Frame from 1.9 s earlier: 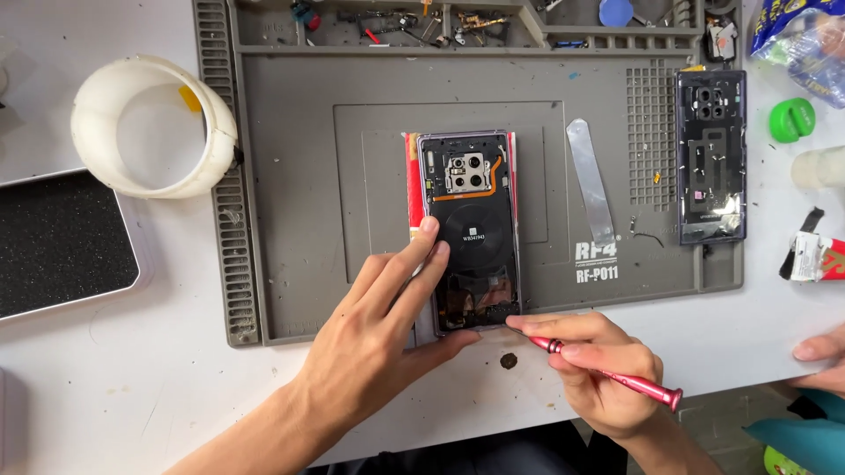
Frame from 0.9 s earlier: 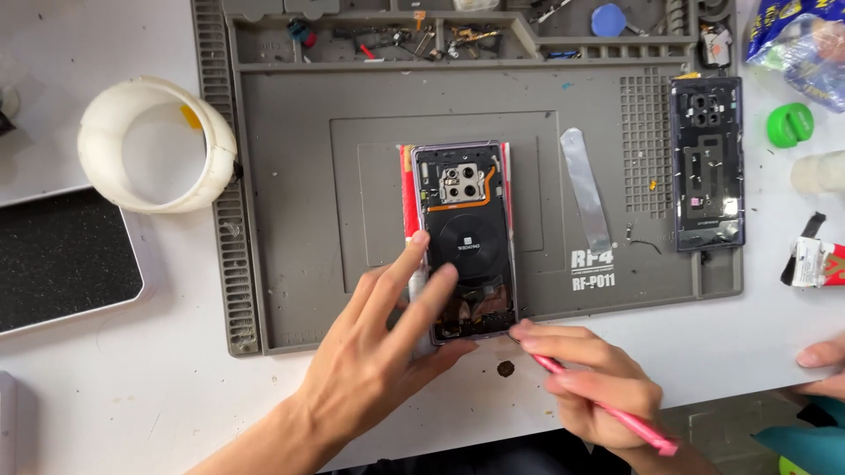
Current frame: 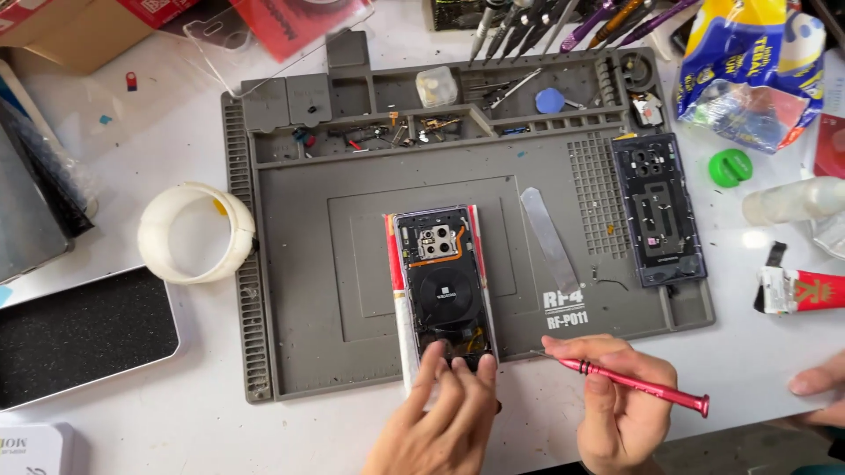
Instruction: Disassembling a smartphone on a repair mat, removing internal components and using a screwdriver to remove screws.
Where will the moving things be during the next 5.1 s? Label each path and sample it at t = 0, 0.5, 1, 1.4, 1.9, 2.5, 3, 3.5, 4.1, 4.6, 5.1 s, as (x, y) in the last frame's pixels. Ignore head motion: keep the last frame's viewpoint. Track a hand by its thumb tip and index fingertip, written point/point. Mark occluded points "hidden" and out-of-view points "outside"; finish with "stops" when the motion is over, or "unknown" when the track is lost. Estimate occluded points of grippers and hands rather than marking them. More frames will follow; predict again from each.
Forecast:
red precision screwdriver: (627, 381) (661, 361) (671, 359) (667, 357) (619, 335) (539, 314) stops
left hand: (476, 399)/(492, 361) (512, 425)/(492, 364) (481, 401)/(472, 368) (458, 371)/(424, 344) (395, 355)/(402, 342) (433, 348)/(410, 361) (417, 342)/(412, 361) (421, 325)/(405, 356) (417, 312)/(405, 357) (420, 319)/(404, 356) (422, 344)/(393, 355)
right hand: (600, 371)/(610, 361) (635, 352)/(673, 322) (645, 355)/(681, 321) (641, 352)/(673, 321) (607, 343)/(596, 315) (507, 334)/(524, 340) (492, 347)/(535, 337) (492, 346)/(536, 332) (491, 346)/(532, 327) stops

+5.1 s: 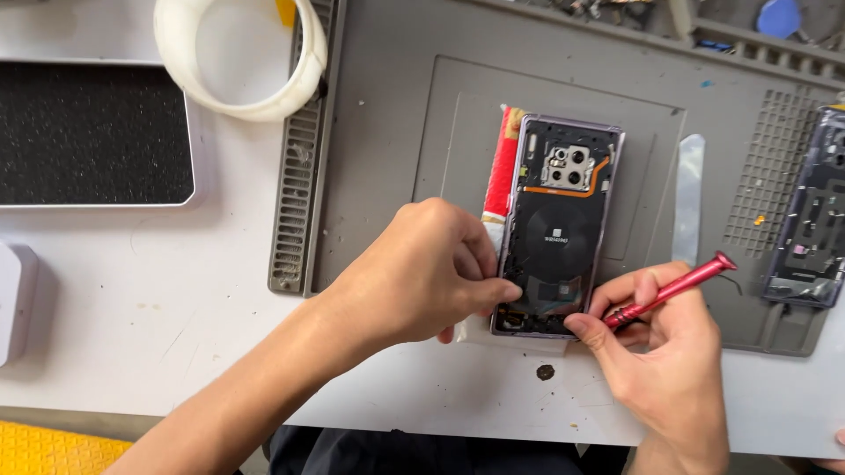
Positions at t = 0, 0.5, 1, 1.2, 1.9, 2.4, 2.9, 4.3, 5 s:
red precision screwdriver: (660, 296) (660, 296) (656, 297) (657, 296) (737, 294) (650, 299) (638, 296) (762, 338) (675, 351)
left hand: (516, 297)/(479, 301) (535, 281)/(485, 305) (498, 275)/(490, 300) (500, 266)/(507, 271) (522, 271)/(493, 298) (518, 268)/(492, 294) (514, 271)/(491, 290) (524, 337)/(531, 309) (522, 342)/(524, 331)
right hand: (570, 316)/(637, 309) (570, 317)/(639, 309) (568, 318)/(639, 307) (567, 319)/(637, 308) (679, 296)/(702, 273) (597, 288)/(626, 290) (588, 287)/(616, 291) (720, 319)/(765, 302) (625, 349)/(626, 339)

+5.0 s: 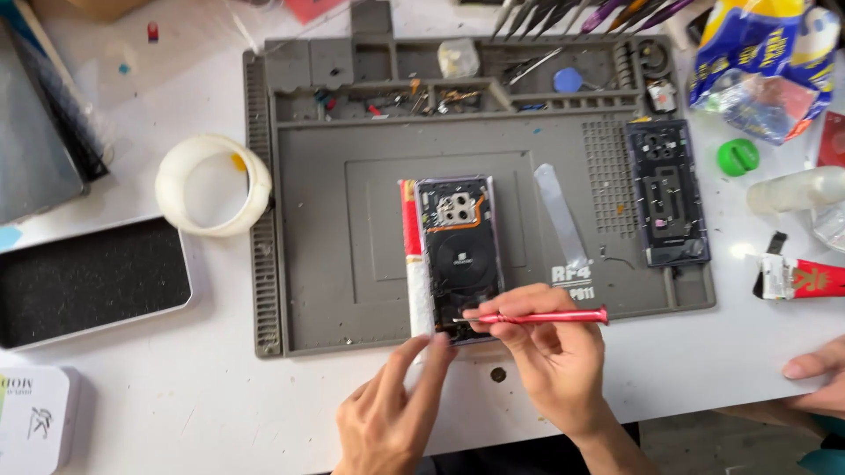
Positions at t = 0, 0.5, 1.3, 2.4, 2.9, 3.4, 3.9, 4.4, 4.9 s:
red precision screwdriver: (539, 317) (505, 339) (503, 340) (504, 304) (506, 300) (517, 299) (510, 305) (508, 304) (523, 316)
left hand: (445, 347)/(438, 335) (414, 364)/(428, 329) (446, 354)/(431, 325) (445, 359)/(435, 335) (436, 325)/(425, 322) (435, 318)/(420, 310) (435, 316)/(426, 323) (438, 314)/(419, 321) (434, 306)/(411, 334)
right hand: (504, 325)/(507, 319) (468, 339)/(481, 335) (459, 335)/(472, 330) (470, 314)/(483, 311) (477, 306)/(486, 307) (483, 308)/(486, 303) (477, 312)/(495, 310) (470, 312)/(486, 307) (481, 324)/(496, 318)

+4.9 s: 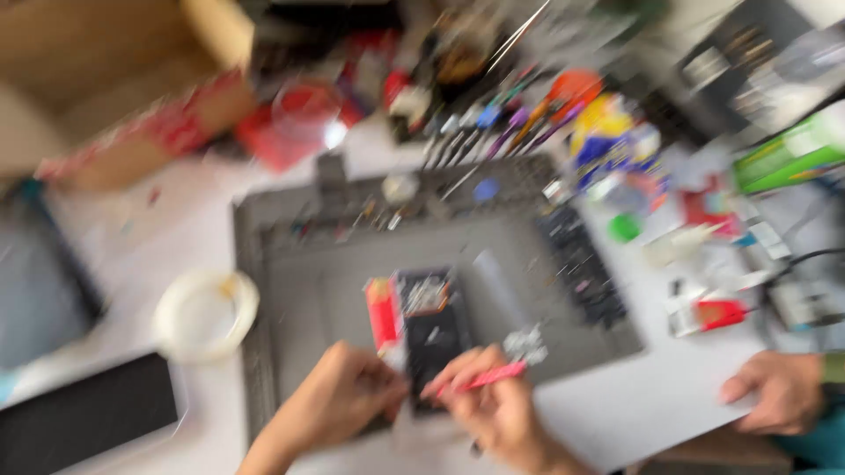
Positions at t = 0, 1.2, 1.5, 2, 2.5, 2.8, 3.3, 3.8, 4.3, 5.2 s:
red precision screwdriver: (481, 380) (471, 423) (476, 392) (475, 385) (472, 390) (467, 421) (481, 384) (473, 395) (494, 399) (514, 368)
left hand: (408, 387)/(391, 416) (394, 432)/(406, 416) (385, 441)/(407, 411) (387, 436)/(407, 410) (403, 423)/(409, 417) (409, 421)/(410, 418) (411, 417)/(410, 414) (395, 423)/(411, 408) (422, 418)/(412, 404) (473, 450)/(415, 389)
right hand: (448, 393)/(460, 386) (435, 413)/(446, 418) (442, 397)/(458, 392) (441, 391)/(458, 388) (437, 397)/(452, 392) (428, 408)/(443, 412) (446, 388)/(463, 386) (436, 396)/(451, 393) (464, 393)/(478, 392) (488, 368)/(504, 366)

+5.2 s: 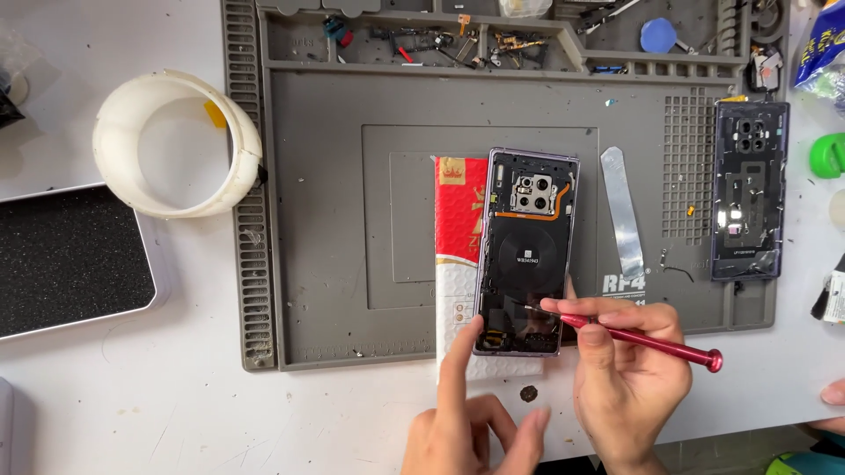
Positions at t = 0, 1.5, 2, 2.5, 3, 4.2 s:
red precision screwdriver: (631, 336) (620, 325) (614, 327) (619, 332) (622, 328) (564, 384)
left hand: (541, 415)/(478, 319) (466, 407)/(483, 331) (444, 344)/(499, 330) (454, 356)/(458, 348) (470, 335)/(468, 352) (468, 334)/(469, 341)
right hand: (592, 325)/(613, 325) (579, 317)/(594, 314) (581, 316)/(596, 312) (579, 322)/(594, 319) (571, 323)/(589, 322) (523, 364)/(537, 359)

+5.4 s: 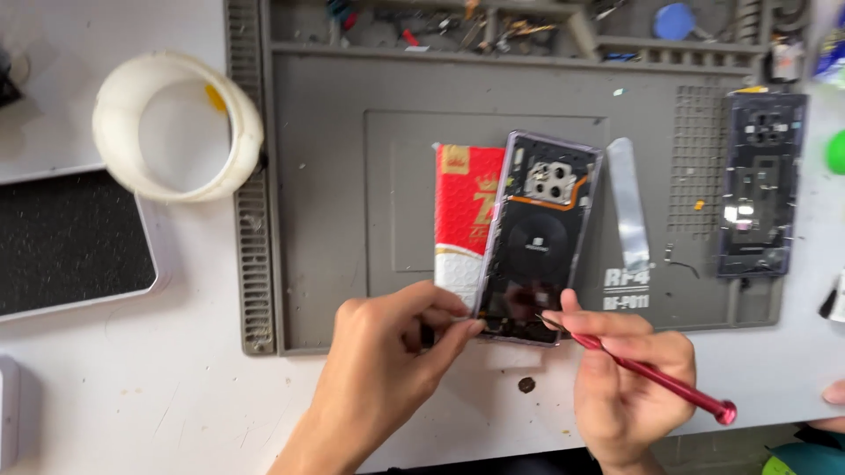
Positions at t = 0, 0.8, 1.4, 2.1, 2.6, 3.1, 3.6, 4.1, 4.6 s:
opened smartphone with exposed internals: (537, 239) (542, 221) (505, 223) (503, 254) stops
red precision screwdriver: (643, 371) outside outside stops
silver screwdriver with black cap: hidden hidden hidden hidden hidden hidden (837, 307) (838, 373) (697, 406)
left hand: (475, 327)/(463, 327) (577, 252)/(504, 173) (543, 251)/(452, 219) (526, 199)/(438, 150) (469, 165)/(447, 125) (492, 205)/(497, 221) (505, 333)/(528, 338) (575, 392)/(555, 406) (493, 365)/(513, 374)
right hand: (597, 351)/(617, 347) (810, 279)/(830, 273) (764, 255)/(789, 227) outside outside unknown

